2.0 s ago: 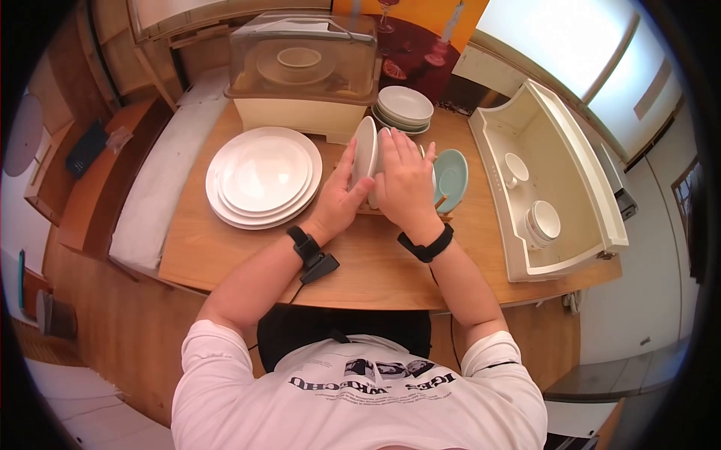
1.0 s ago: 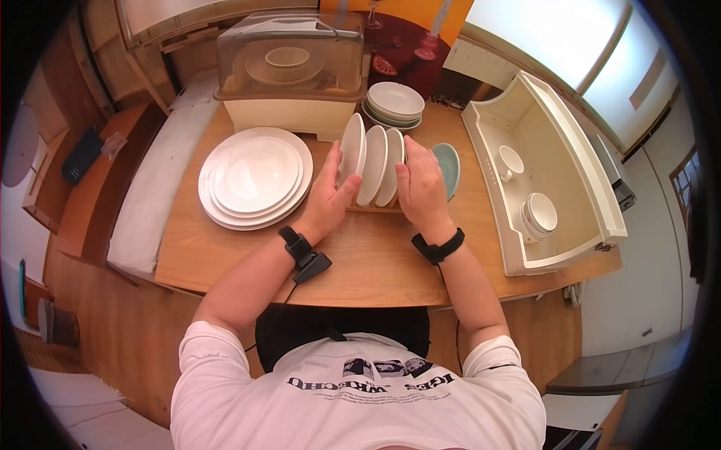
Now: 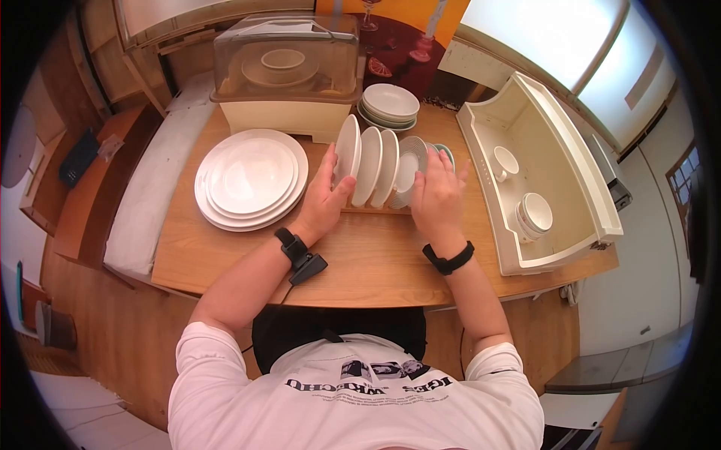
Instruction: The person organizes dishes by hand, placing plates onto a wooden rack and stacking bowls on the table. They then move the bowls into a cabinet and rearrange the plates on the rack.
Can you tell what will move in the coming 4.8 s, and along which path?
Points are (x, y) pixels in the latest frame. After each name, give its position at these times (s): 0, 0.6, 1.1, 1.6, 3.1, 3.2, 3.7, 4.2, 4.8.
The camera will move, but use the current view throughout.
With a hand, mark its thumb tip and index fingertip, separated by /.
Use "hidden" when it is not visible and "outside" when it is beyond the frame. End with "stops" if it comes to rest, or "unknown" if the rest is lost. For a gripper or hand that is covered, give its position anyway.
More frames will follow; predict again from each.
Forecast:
large white plate: (348, 150) (348, 150) (348, 150) (346, 149) (279, 134) (272, 145) (268, 165) (268, 168) (287, 170)
left hand: (350, 177)/(330, 147) (351, 177)/(331, 148) (352, 176)/(335, 145) (348, 170)/(329, 144) (258, 160)/(252, 151) (258, 174)/(258, 164) (260, 195)/(264, 188) (261, 207)/(265, 198) (351, 187)/(346, 178)
right hand: (421, 174)/(432, 151) (446, 160)/(442, 146) (454, 163)/(439, 147) (450, 159)/(438, 138) stops

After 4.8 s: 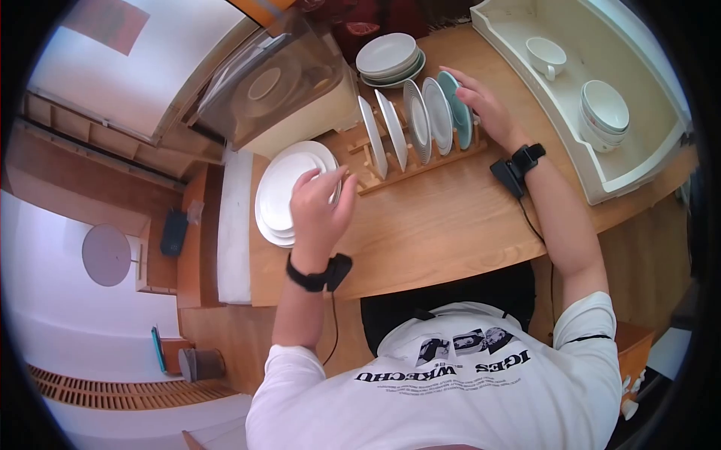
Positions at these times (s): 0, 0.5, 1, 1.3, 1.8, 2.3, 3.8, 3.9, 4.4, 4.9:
white plate: (373, 137) (356, 143) (278, 178) (282, 187) (284, 190) (284, 193) hidden hidden hidden hidden
white plate: (392, 130) (392, 130) (392, 130) (392, 130) (392, 130) (389, 124) (282, 188) stops
gray patterned-rim plate: (417, 121) (417, 121) (417, 121) (417, 121) (417, 121) (417, 121) (417, 121) (417, 121) (417, 121) (400, 121)
left hand: (351, 177)/(344, 170) (344, 145)/(341, 145) (282, 202)/(280, 193) (285, 210)/(286, 204) (296, 215)/(293, 210) (403, 139)/(389, 140) (289, 216)/(288, 206) (291, 217)/(289, 206) (389, 164)/(377, 152) (376, 121)/(375, 124)

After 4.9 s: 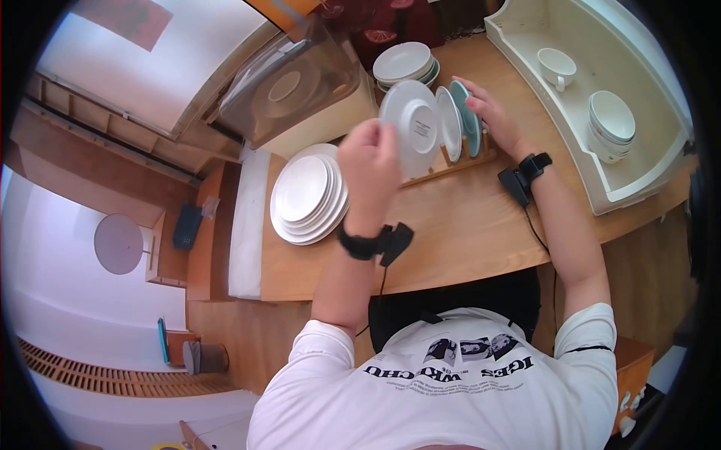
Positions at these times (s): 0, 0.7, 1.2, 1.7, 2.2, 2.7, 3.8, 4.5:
gray patterned-rim plate: (411, 127) (297, 183) (299, 187) (307, 189) (307, 189) (307, 189) hidden hidden
small white plate with thin dark rim: (451, 124) (451, 124) (451, 124) (451, 124) (442, 116) (302, 161) (302, 187) (302, 187)
small teal plate: (467, 118) (467, 118) (467, 118) (467, 118) (467, 118) (467, 118) (467, 118) (413, 98)
left hand: (388, 126)/(388, 129) (294, 201)/(297, 192) (304, 213)/(303, 204) (404, 166)/(394, 152) (441, 115)/(435, 120) (295, 182)/(295, 172) (418, 161)/(401, 149) (392, 105)/(402, 102)

